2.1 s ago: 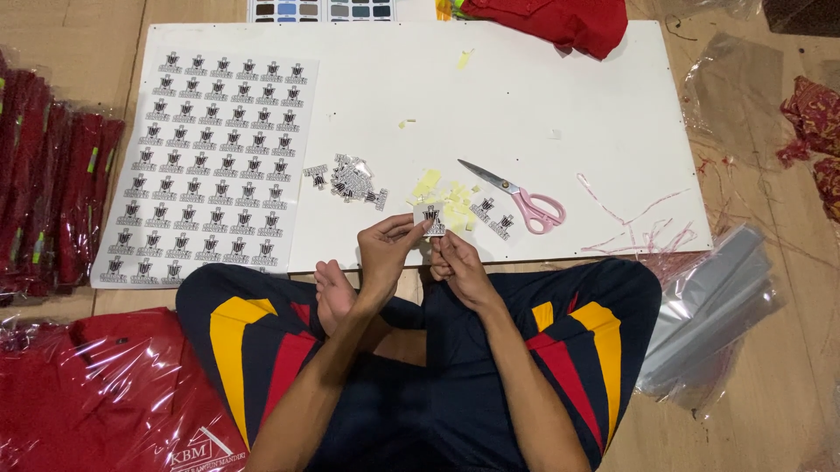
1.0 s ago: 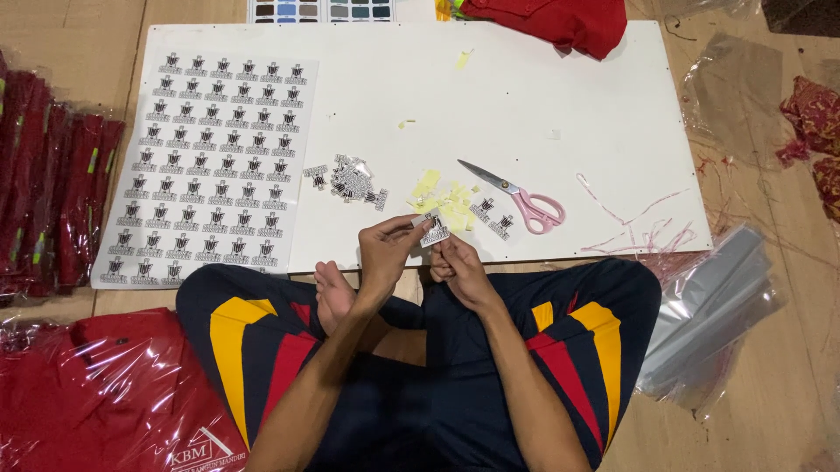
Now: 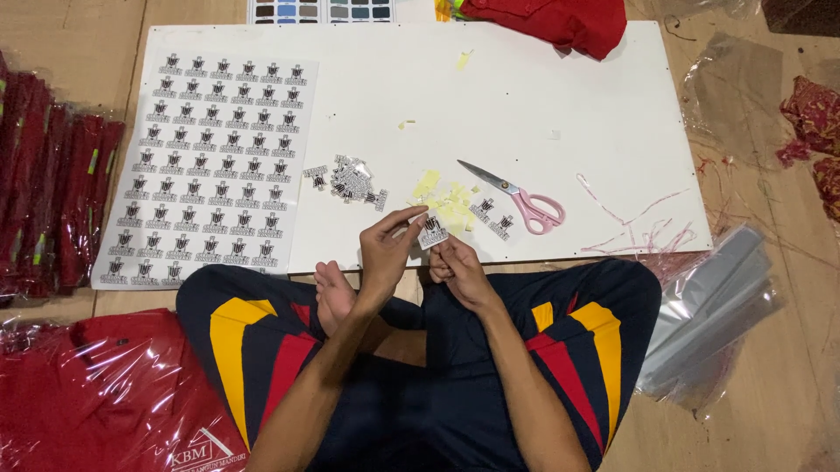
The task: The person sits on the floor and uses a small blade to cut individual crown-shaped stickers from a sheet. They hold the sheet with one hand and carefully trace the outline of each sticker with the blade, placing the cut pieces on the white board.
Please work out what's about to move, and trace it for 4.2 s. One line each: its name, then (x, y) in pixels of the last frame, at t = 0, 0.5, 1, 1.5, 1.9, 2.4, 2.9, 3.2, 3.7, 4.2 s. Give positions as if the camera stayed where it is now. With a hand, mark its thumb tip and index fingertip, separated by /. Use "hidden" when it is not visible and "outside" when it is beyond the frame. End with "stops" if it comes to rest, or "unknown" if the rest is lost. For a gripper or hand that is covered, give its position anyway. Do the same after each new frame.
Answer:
small red thread snips with black blades: hidden hidden hidden hidden (451, 236) (451, 237) (461, 231) (466, 233) (461, 236) (434, 233)
left hand: (425, 218)/(423, 204) (429, 223)/(423, 211) (430, 224)/(426, 209) (434, 226)/(426, 214) (438, 231)/(428, 222) (439, 231)/(427, 224) (435, 227)/(429, 219) (430, 222)/(429, 216) (425, 220)/(421, 216) (418, 216)/(412, 209)
right hand: (442, 239)/(435, 251) (445, 242)/(433, 245) (446, 240)/(437, 249) (446, 241)/(435, 242) (446, 241)/(443, 247) (446, 242)/(444, 248) (465, 227)/(452, 226) (449, 235)/(448, 231) (439, 236)/(444, 235) (438, 239)/(424, 229)

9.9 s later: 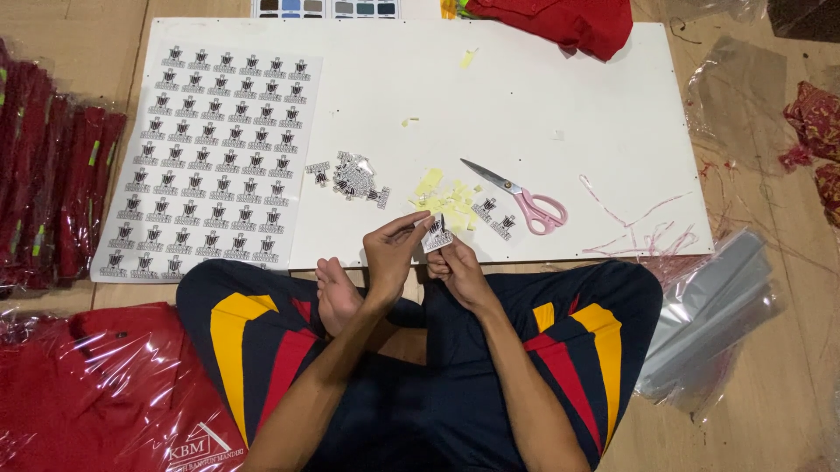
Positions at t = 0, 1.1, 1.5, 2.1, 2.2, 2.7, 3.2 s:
small crown logo sticker piece: (434, 233) (428, 233) (426, 234) (425, 241) (423, 241) (435, 241) (422, 221)
small red thread snips with black blades: (444, 237) (440, 237) (455, 229) (490, 226) (480, 229) (474, 233) (471, 233)
right hand: (445, 242)/(434, 246) (441, 244)/(431, 242) (459, 228)/(444, 232) (475, 221)/(471, 219) (462, 225)/(458, 225) (449, 232)/(449, 229) (440, 234)/(450, 222)

